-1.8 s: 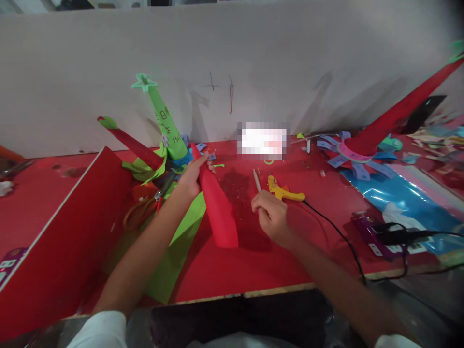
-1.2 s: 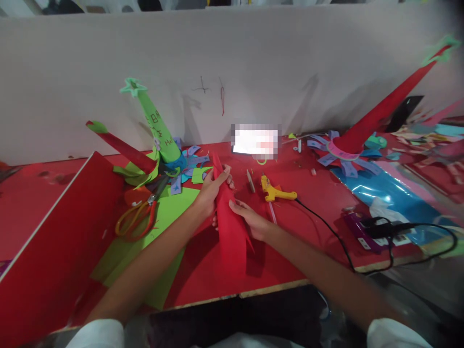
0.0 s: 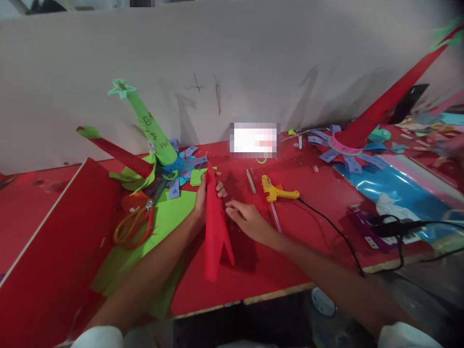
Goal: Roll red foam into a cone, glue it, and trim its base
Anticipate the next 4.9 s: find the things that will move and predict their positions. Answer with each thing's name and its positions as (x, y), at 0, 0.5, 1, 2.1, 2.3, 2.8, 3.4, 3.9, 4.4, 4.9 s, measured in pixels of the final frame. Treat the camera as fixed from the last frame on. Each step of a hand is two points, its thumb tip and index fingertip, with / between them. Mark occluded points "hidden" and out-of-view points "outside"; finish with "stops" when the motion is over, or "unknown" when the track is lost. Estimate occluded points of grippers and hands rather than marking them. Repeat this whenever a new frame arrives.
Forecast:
yellow hot glue gun: (273, 192) (273, 192) hidden (251, 182) (248, 185) (253, 179) (255, 177) (252, 179) stops
left hand: (207, 171)/(220, 175) (207, 171)/(221, 175) (209, 170)/(222, 175) (218, 173)/(229, 188) (218, 172)/(230, 183) (215, 170)/(224, 187) (217, 171)/(230, 174) (215, 169)/(224, 191) stops
right hand: (227, 208)/(224, 212) (286, 183)/(281, 180) unknown

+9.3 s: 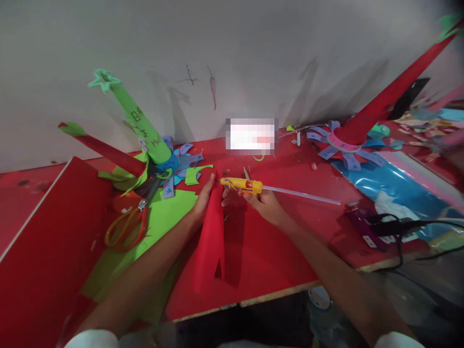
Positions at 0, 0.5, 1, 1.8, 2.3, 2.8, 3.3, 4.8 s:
left hand: (216, 171)/(227, 186) (216, 171)/(227, 189) (216, 171)/(223, 194) (214, 170)/(224, 197) (215, 170)/(224, 197) (214, 170)/(223, 194) (212, 170)/(224, 197) (215, 171)/(229, 184)
right hand: (242, 192)/(237, 191) (242, 192)/(236, 192) (242, 191)/(244, 197) (242, 192)/(248, 200) (242, 193)/(243, 197) (242, 191)/(240, 194) stops

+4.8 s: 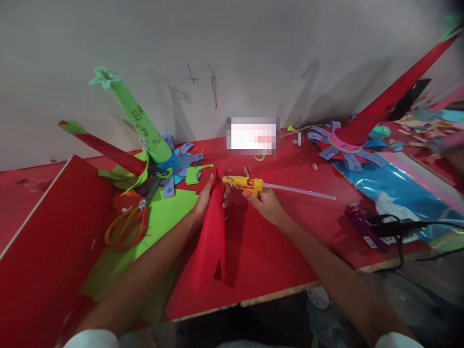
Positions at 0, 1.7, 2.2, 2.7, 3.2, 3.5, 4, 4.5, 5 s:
red foam cone: (212, 230) (212, 231) (213, 231) (213, 231) (213, 231) (213, 231) (213, 232) (213, 232) (224, 227)
yellow hot glue gun: (244, 184) (246, 184) (244, 185) (246, 184) (246, 185) (245, 185) (250, 181) (252, 191) (256, 192)
left hand: (216, 170)/(230, 184) (215, 171)/(230, 187) (216, 171)/(232, 180) (217, 172)/(234, 177) (214, 172)/(224, 195) (212, 170)/(230, 189) (217, 171)/(232, 188) (225, 176)/(230, 174) (218, 172)/(224, 180)
right hand: (242, 191)/(239, 192) (244, 189)/(241, 193) (242, 192)/(249, 200) (243, 190)/(242, 195) (243, 193)/(244, 198) (243, 192)/(248, 198) (248, 188)/(247, 188) (267, 188)/(256, 176) (226, 201)/(224, 207)

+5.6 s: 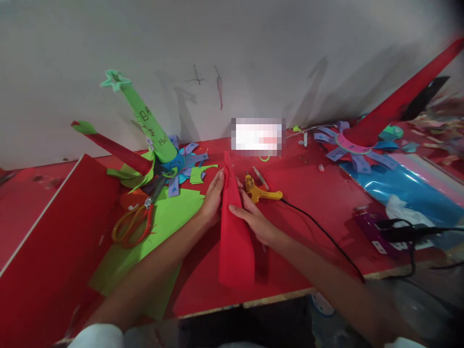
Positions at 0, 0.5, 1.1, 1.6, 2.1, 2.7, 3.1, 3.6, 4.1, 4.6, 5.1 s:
red foam cone: (234, 224) (240, 223) (245, 220) stops
left hand: (226, 171)/(234, 176) (227, 174)/(225, 179) (240, 182)/(229, 180) (239, 182)/(230, 179) (239, 183)/(231, 180) (238, 182)/(231, 178) (238, 183)/(231, 178) (238, 183)/(231, 178) (240, 182)/(230, 176) (240, 177)/(230, 184) (237, 179)/(231, 183)
right hand: (229, 203)/(231, 181) (231, 201)/(229, 183) (236, 197)/(238, 177) (237, 199)/(242, 169) (237, 200)/(244, 167) (237, 200)/(244, 166) (237, 200)/(245, 167) (237, 196)/(245, 167) (239, 197)/(252, 165) stops

